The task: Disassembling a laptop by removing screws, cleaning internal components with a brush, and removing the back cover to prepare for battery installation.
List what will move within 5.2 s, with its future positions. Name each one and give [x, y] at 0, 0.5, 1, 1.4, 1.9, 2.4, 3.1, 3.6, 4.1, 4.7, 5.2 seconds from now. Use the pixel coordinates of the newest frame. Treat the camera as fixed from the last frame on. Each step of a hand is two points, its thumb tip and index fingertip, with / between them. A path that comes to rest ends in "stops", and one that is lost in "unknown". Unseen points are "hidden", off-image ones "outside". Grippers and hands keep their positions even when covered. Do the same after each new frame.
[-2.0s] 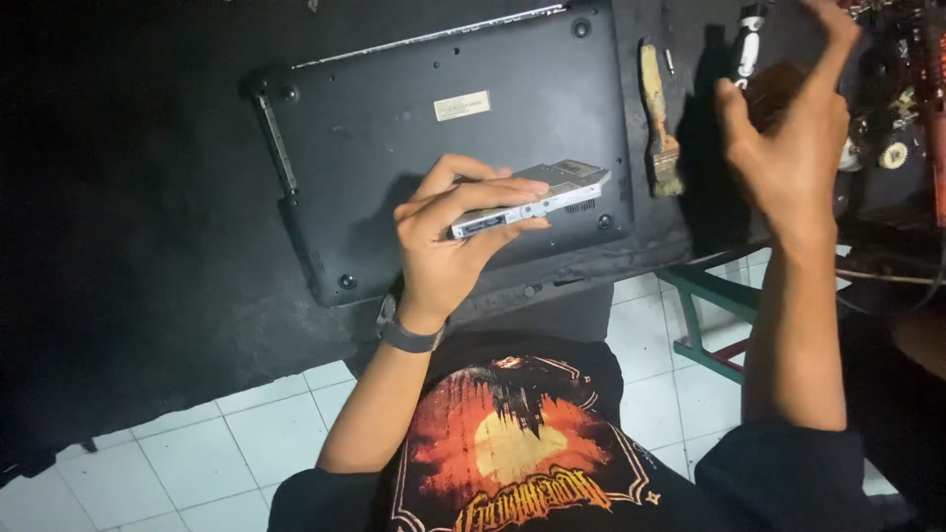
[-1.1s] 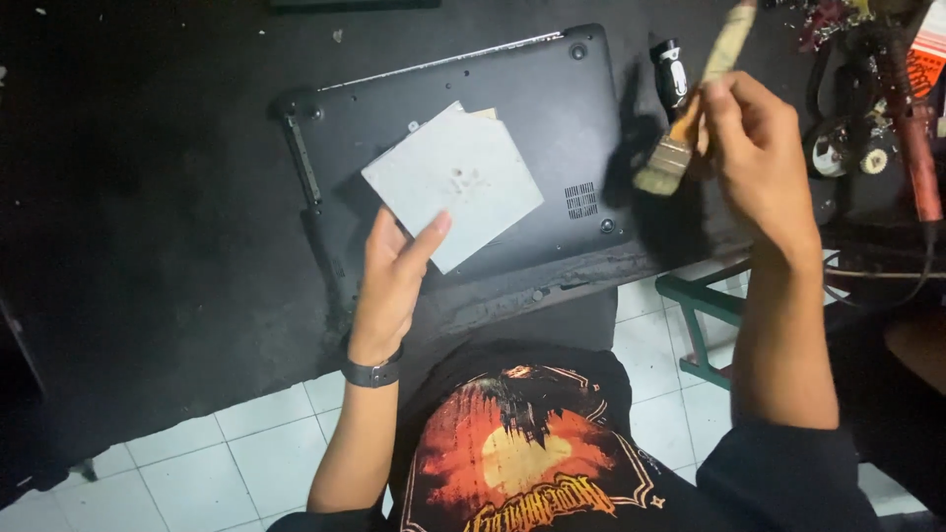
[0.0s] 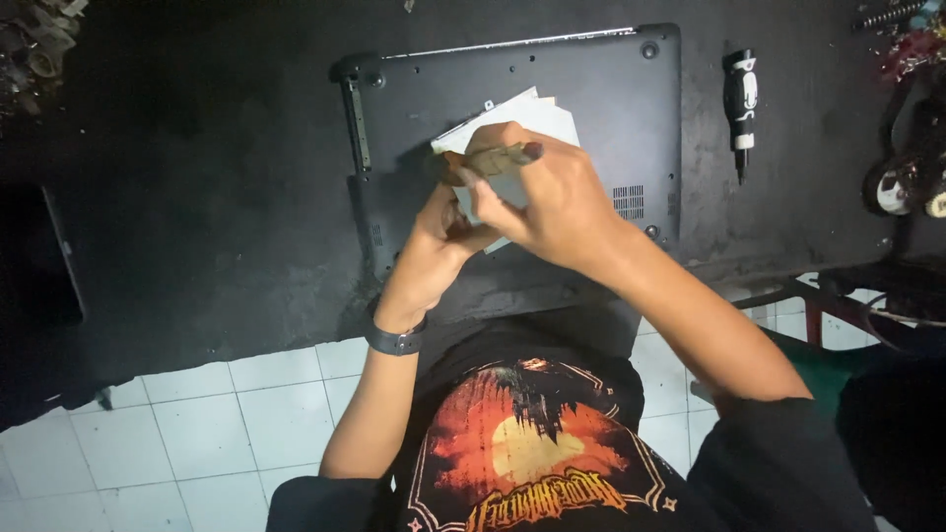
silver optical disc drive: [510, 140] [499, 165] [504, 164] [504, 163] [498, 167] [497, 175] [480, 137] [500, 152] [481, 133] [553, 174] [543, 175]
wooden-handled paintbrush: [488, 160] [561, 181] [635, 170] [638, 153] [572, 127] [791, 2] [644, 242] [730, 206] [724, 243] [586, 309] [792, 184]
left hand: [501, 222]/[485, 174] [456, 172]/[475, 147] [460, 171]/[458, 137] [459, 170]/[459, 136] [464, 168]/[458, 143] [443, 201]/[443, 162] [416, 177]/[441, 141] [436, 181]/[465, 152] [455, 167]/[415, 122] [530, 210]/[538, 180] [518, 206]/[519, 178]
right hand: [465, 170]/[477, 157] [540, 186]/[552, 173] [592, 181]/[606, 177] [607, 173]/[620, 162] [540, 136]/[546, 129] [722, 11]/[735, 23] [593, 239]/[600, 228] [664, 181]/[671, 172] [679, 236]/[671, 218] [663, 201]/[672, 195] [752, 152]/[803, 158]

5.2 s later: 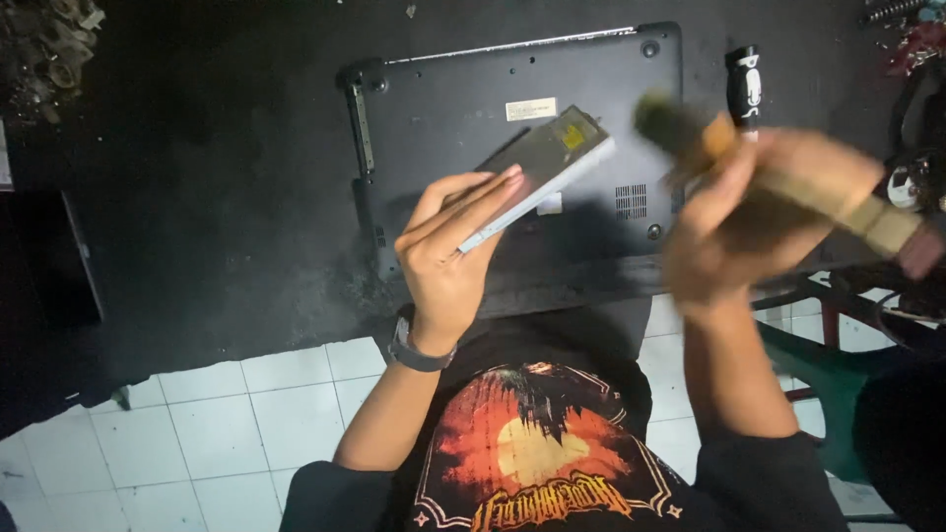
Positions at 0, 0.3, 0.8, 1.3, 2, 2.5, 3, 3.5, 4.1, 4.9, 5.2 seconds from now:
silver optical disc drive: [538, 174] [547, 193] [553, 216] [511, 163] [508, 143] [513, 140] [512, 143] [512, 143] [532, 140] [544, 159] [505, 140]
wooden-handled paintbrush: [776, 177] [808, 143] [664, 245] [591, 267] [630, 179] [568, 232] [616, 171] [602, 121] [548, 177] [759, 111] [774, 75]
left hand: [515, 205]/[513, 177] [510, 218]/[522, 190] [538, 246]/[540, 225] [484, 204]/[477, 161] [475, 174]/[471, 135] [469, 155]/[474, 141] [538, 197]/[505, 158] [520, 203]/[513, 165] [514, 204]/[512, 181] [517, 177]/[539, 147] [492, 166]/[494, 146]
right hand: [749, 149]/[799, 154] [771, 154]/[772, 114] [622, 216]/[601, 220] [532, 266]/[561, 238] [591, 169]/[599, 166] [536, 233]/[536, 226] [578, 160]/[573, 163] [576, 108]/[561, 107] [495, 174]/[504, 166] [725, 88]/[707, 89] [737, 48]/[711, 50]

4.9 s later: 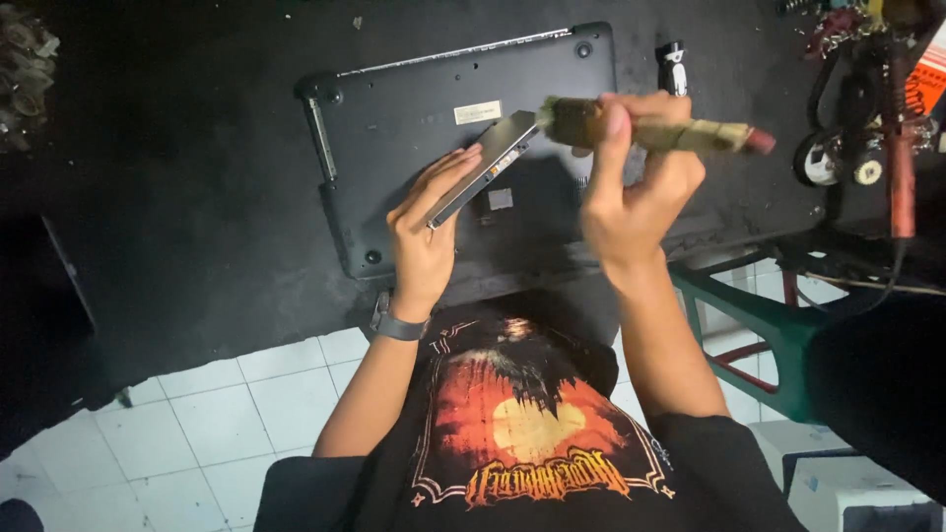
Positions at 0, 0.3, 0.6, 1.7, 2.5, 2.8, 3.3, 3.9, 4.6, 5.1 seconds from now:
silver optical disc drive: [485, 167] [449, 145] [451, 156] [462, 163] [466, 182] [459, 175] [461, 176] [464, 152] [491, 152] [468, 160]
wooden-handled paintbrush: [650, 130] [667, 100] [656, 79] [574, 210] [568, 130] [532, 238] [526, 147] [563, 199] [467, 277] [630, 140]
left hand: [463, 184]/[479, 158] [443, 173]/[444, 152] [448, 185]/[448, 165] [445, 156]/[428, 159] [412, 149]/[435, 139] [395, 147]/[431, 140] [395, 158]/[395, 194] [479, 211]/[410, 161] [469, 185]/[446, 198] [462, 186]/[420, 215]
right hand: [619, 113]/[610, 109] [627, 78]/[612, 75] [618, 63]/[619, 88] [534, 203]/[538, 184] [539, 119]/[541, 102] [514, 227]/[512, 221] [503, 132]/[514, 144] [544, 185]/[540, 195] [431, 265]/[447, 254] [604, 115]/[608, 104]

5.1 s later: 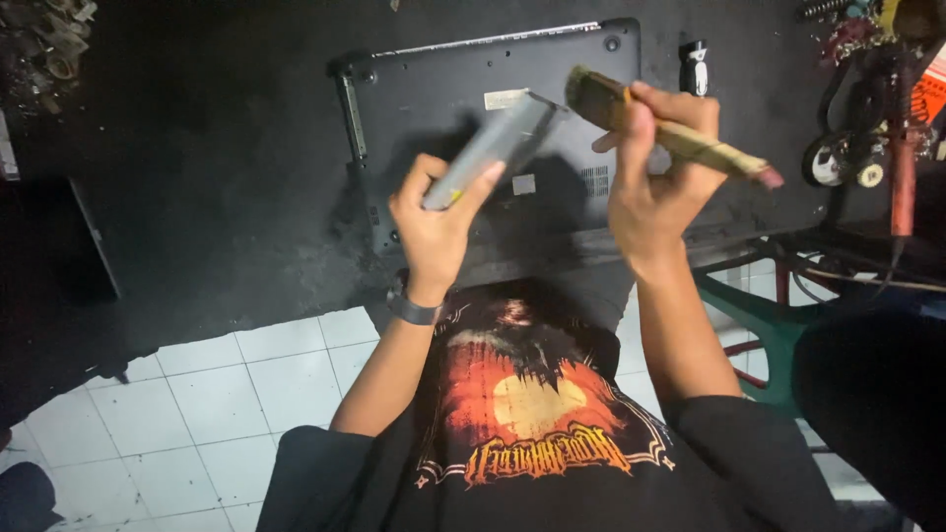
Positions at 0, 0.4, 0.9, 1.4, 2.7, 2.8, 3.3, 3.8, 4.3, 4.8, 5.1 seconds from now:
silver optical disc drive: [492, 149] [502, 142] [428, 149] [480, 167] outside stops
wooden-handled paintbrush: [668, 130] [555, 211] [690, 142] [679, 118] stops
left hand: [495, 171]/[453, 197] [455, 161]/[455, 172] [384, 143]/[377, 144] [419, 107]/[404, 141] [464, 174]/[455, 126] [464, 174]/[456, 126] [469, 169]/[460, 124] [469, 174]/[457, 128] outside outside outside
right hand: [640, 108]/[643, 98] [543, 198]/[547, 195] [665, 141]/[670, 155] [625, 123]/[633, 114] outside outside [703, 61]/[727, 48] [676, 73]/[701, 74] [712, 41]/[728, 54] [683, 65]/[712, 62] [691, 65]/[703, 55]

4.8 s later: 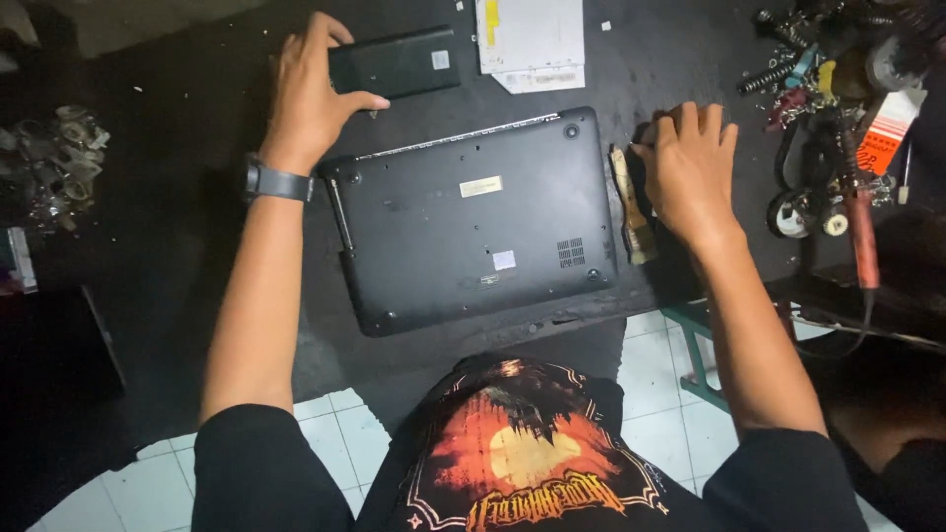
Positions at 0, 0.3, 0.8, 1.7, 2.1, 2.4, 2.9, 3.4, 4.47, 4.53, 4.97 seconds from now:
black screwdriver bit case: [392, 65] [360, 58] [480, 256] [488, 306] [501, 310] [491, 301] [496, 300] [489, 306] [638, 55] [638, 54] [484, 47]
small metal screwdriver bit: hidden hidden hidden hidden hidden [600, 175] [518, 239] hidden hidden hidden hidden
left hand: [383, 103]/[346, 47] [346, 94]/[316, 60] [461, 276]/[444, 249] [463, 269]/[488, 237] [502, 296]/[512, 278] [490, 290]/[502, 268] [491, 291]/[491, 250] [481, 276]/[459, 224] [347, 319]/[356, 299] [342, 318]/[351, 297] [373, 309]/[372, 288]
right hand: [640, 141]/[666, 136] [644, 145]/[653, 137] [533, 233]/[541, 206] [501, 246]/[502, 248] [562, 155]/[559, 183] [588, 188]/[587, 152] [518, 237]/[523, 229] [526, 215]/[513, 196] [657, 21]/[658, 24] [663, 29]/[671, 40] [524, 31]/[520, 23]

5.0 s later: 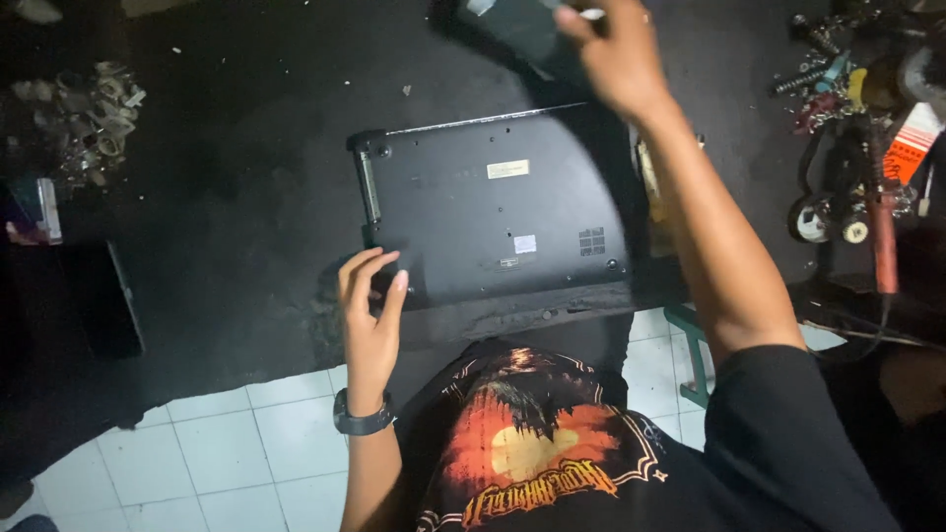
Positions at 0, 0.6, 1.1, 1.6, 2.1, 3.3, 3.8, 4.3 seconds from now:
black screwdriver bit case: [525, 30] [439, 64] stops
black laptop back cover: [495, 207] [495, 207] [495, 207] [504, 209] [505, 205] [524, 47] outside outside
left hand: [398, 278]/[398, 258] [407, 276]/[391, 246] [411, 273]/[368, 242] [414, 274]/[368, 246] [414, 273]/[370, 244] [363, 91]/[314, 113] outside outside
right hand: [566, 16]/[562, 8] [541, 64]/[537, 54] [596, 239]/[638, 207] [597, 243]/[640, 207] [599, 240]/[642, 204] [687, 34]/[739, 19] unknown

